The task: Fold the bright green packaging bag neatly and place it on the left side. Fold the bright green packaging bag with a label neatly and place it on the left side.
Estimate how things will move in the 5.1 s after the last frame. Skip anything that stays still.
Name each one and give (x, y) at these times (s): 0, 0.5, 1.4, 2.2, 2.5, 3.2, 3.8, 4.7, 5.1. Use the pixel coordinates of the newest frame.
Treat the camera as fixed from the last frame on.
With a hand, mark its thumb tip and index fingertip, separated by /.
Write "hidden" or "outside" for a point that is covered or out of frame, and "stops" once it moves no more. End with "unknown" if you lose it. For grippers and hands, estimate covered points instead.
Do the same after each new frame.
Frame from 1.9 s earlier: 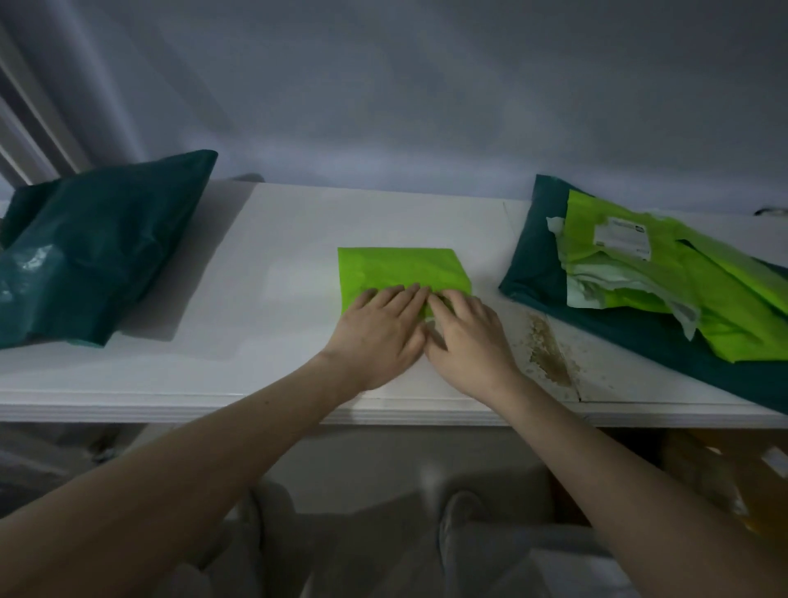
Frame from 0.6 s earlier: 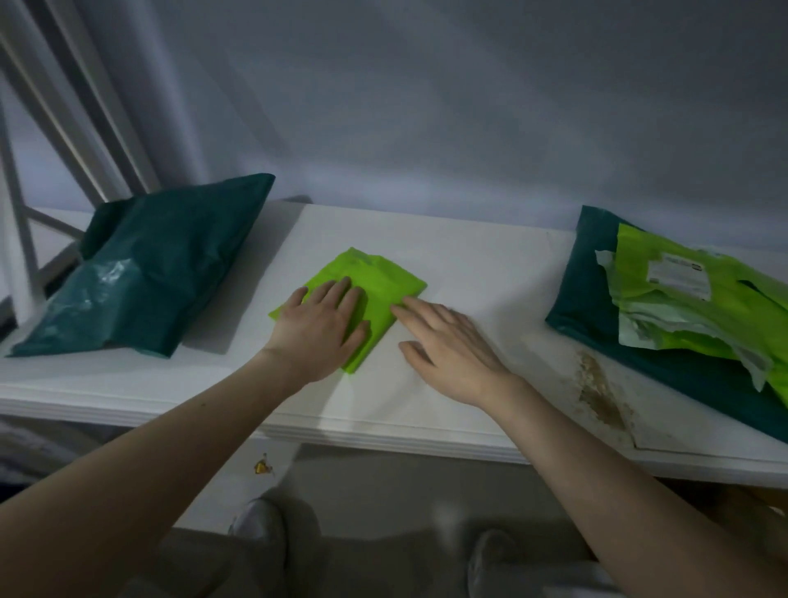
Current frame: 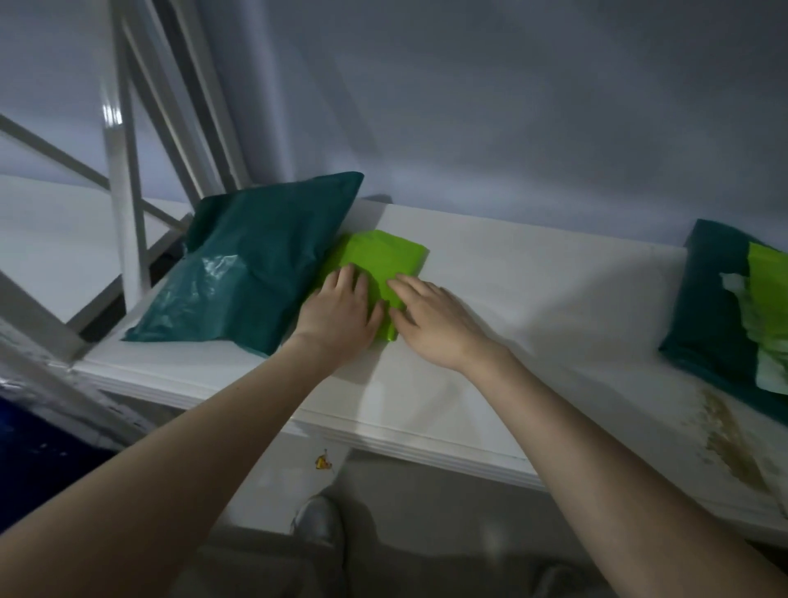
plain bright green packaging bag: (369, 279) (371, 275) (352, 275) stops
bright green packaging bag with label: (766, 306) (766, 306) (766, 306) (782, 304) (780, 293) outside outside (513, 312) (495, 334)
left hand: (380, 296)/(361, 275) (381, 297)/(360, 264) (649, 293)/(641, 253) (739, 363)/(739, 304) (725, 358)/(723, 302) outside outside (578, 257)/(606, 282) (491, 338)/(505, 343)
right hand: (389, 307)/(388, 279) (389, 305)/(381, 271) (782, 299)/outside outside outside outside outside (650, 358)/(593, 353) (530, 381)/(514, 315)

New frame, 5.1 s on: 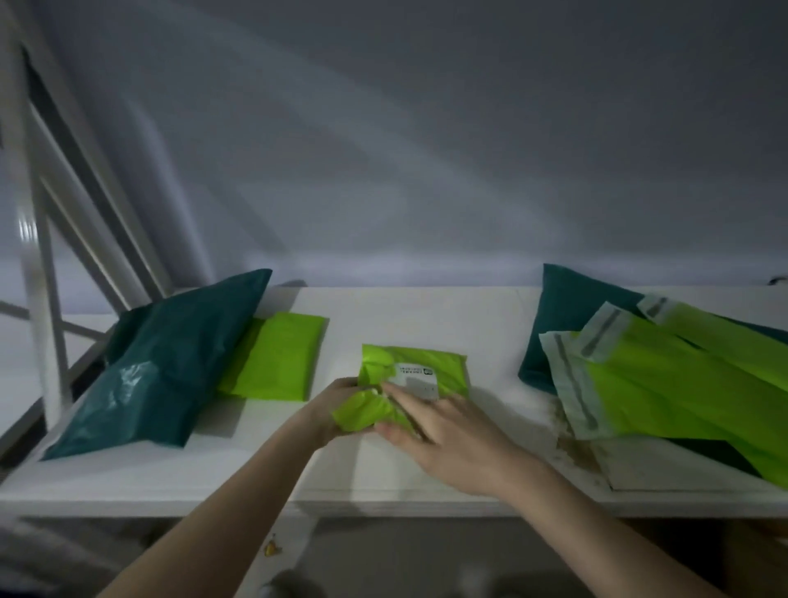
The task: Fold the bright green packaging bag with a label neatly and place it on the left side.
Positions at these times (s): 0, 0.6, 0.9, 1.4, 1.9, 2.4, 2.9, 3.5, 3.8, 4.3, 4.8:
bright green packaging bag with label: (406, 385) (410, 431) (410, 414) (406, 411) (402, 413) (391, 418) (399, 370) (445, 313) (447, 325) (415, 362) (413, 372)
left hand: (377, 392)/(385, 394) (413, 409)/(401, 358) (406, 394)/(391, 344) (392, 378)/(383, 341) (387, 414)/(379, 382) (364, 398)/(350, 374) (383, 312)/(408, 306) (393, 301)/(322, 268) (391, 333)/(393, 338) (369, 361)/(364, 366) (374, 359)/(374, 346)
right hand: (374, 423)/(374, 372) (412, 409)/(424, 355) (413, 395)/(433, 336) (442, 370)/(440, 336) (461, 405)/(434, 367) (431, 383)/(441, 329) (413, 359)/(407, 293) (447, 324)/(454, 315) (442, 330)/(451, 323) (453, 384)/(459, 385) (447, 367)/(441, 353)

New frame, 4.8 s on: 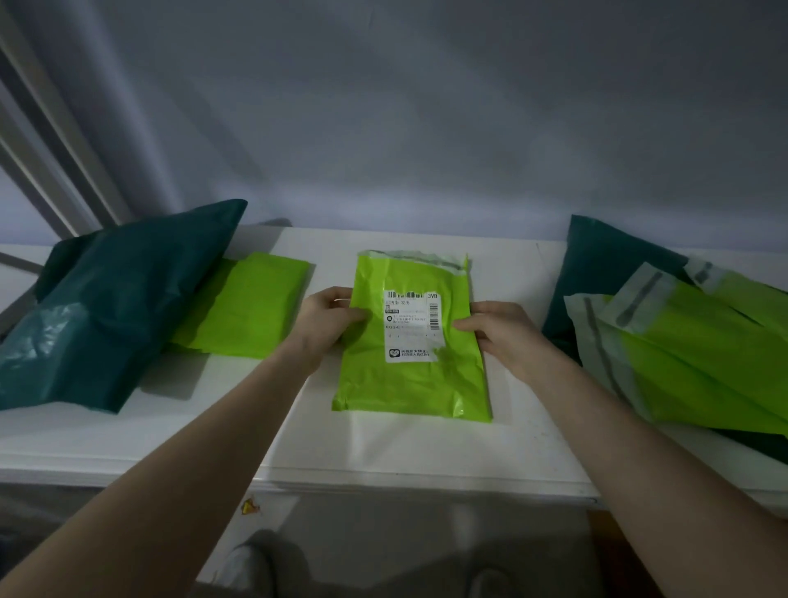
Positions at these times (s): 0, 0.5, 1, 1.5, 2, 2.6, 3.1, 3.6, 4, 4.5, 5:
bright green packaging bag with label: (412, 333) (413, 334) (413, 370) (413, 376) (414, 377) (411, 357) (419, 369) (418, 366) (418, 365) stops
left hand: (366, 315)/(367, 299) (362, 320)/(367, 312) (349, 316)/(369, 323) (385, 368)/(375, 326) (390, 381)/(394, 325) (407, 365)/(388, 306) (363, 421)/(358, 357) (369, 434)/(349, 389) (379, 422)/(349, 396) (434, 418)/(430, 361) (444, 418)/(427, 377)
right hand: (453, 329)/(447, 312) (462, 334)/(453, 314) (469, 324)/(456, 329) (441, 365)/(452, 334) (422, 369)/(425, 332) (414, 360)/(419, 318) (359, 407)/(370, 375) (372, 408)/(380, 384) (425, 421)/(429, 378) (435, 423)/(437, 372) (471, 386)/(484, 367)

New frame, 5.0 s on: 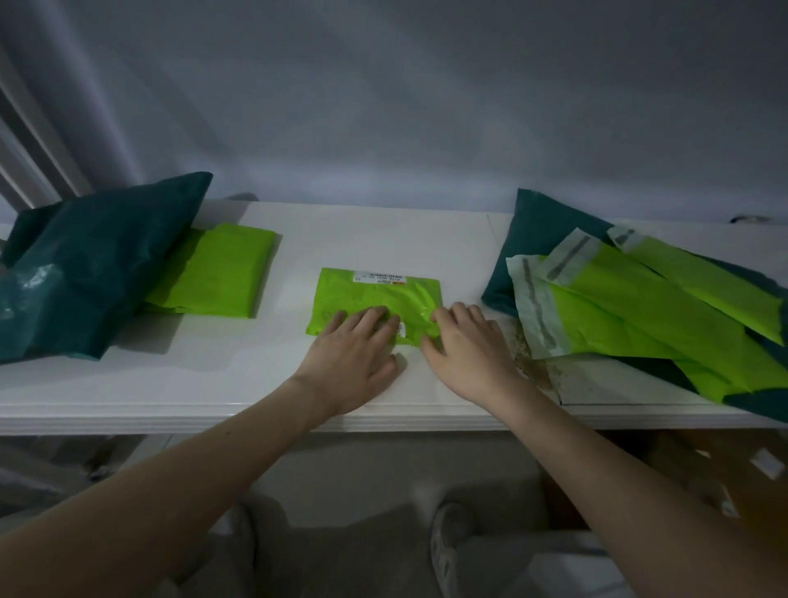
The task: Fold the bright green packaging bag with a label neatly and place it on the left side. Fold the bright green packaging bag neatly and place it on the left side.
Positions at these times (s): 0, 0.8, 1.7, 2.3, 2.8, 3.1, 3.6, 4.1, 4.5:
bright green packaging bag with label: (377, 306) (357, 332) (284, 261) (241, 269) (243, 271) (227, 266) (215, 263) stops
plain bright green packaging bag: (586, 321) (586, 321) (586, 321) (586, 321) (586, 321) (586, 321) (586, 321) (552, 333) (543, 329)
left hand: (398, 357)/(386, 328) (322, 318)/(297, 304) (244, 238)/(219, 196) (177, 251)/(185, 208) (227, 257)/(217, 236) (253, 236)/(235, 192) (411, 236)/(398, 185) (587, 298)/(584, 321) (616, 296)/(617, 309)
right hand: (422, 331)/(435, 317) (370, 313)/(388, 314) (299, 246)/(316, 227) (232, 254)/(246, 229) (238, 255)/(247, 231) (279, 237)/(287, 201) (464, 224)/(479, 184) (599, 306)/(635, 260) (620, 302)/(625, 284)

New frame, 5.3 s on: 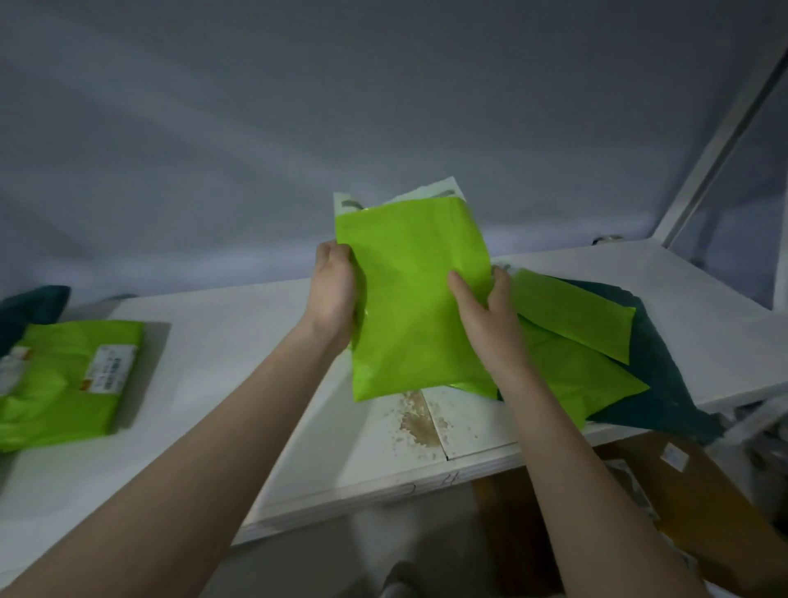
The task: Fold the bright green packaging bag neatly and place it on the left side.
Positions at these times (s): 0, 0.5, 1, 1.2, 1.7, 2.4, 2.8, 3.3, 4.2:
plain bright green packaging bag: (415, 293) (298, 359) (297, 419) (301, 414) (295, 413) (304, 422) (308, 420) (305, 405) (299, 381)
left hand: (341, 248)/(356, 250) (234, 335)/(208, 295) (215, 399)/(214, 381) (238, 422)/(254, 391) (242, 433)/(248, 379) (250, 371)/(248, 339) (255, 374)/(246, 344) (219, 392)/(205, 350) (197, 369)/(197, 364)
right hand: (453, 270)/(475, 264) (304, 344)/(313, 330) (275, 402)/(279, 357) (253, 415)/(262, 384) (243, 419)/(258, 376) (256, 371)/(256, 336) (257, 374)/(290, 327) (295, 367)/(297, 325) (311, 372)/(319, 372)

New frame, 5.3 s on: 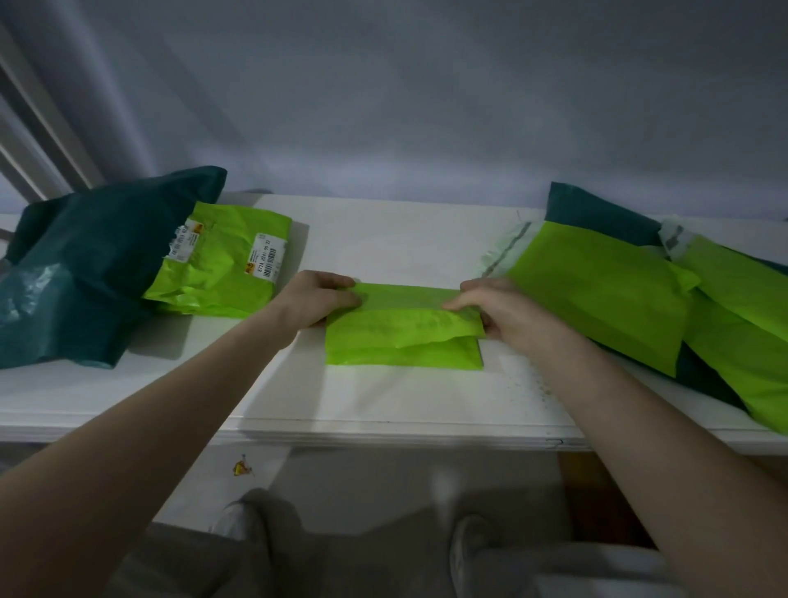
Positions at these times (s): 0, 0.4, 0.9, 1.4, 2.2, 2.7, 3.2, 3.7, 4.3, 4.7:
plain bright green packaging bag: (404, 324) (404, 326) (405, 327) (407, 324) (404, 322) (401, 323) (403, 320) (410, 307) (410, 304) (407, 300)
left hand: (363, 294)/(358, 281) (372, 315)/(356, 280) (371, 321)/(354, 281) (373, 324)/(353, 283) (398, 308)/(389, 271) (394, 315)/(396, 279) (395, 309)/(375, 270) (340, 319)/(345, 286) (349, 367)/(345, 351) (366, 360)/(363, 328)
right hand: (441, 308)/(442, 298) (440, 329)/(446, 294) (440, 329)/(452, 278) (437, 330)/(460, 275) (405, 298)/(405, 269) (401, 309)/(397, 279) (404, 305)/(423, 272) (384, 304)/(389, 271) (364, 362)/(373, 341) (376, 360)/(389, 341)

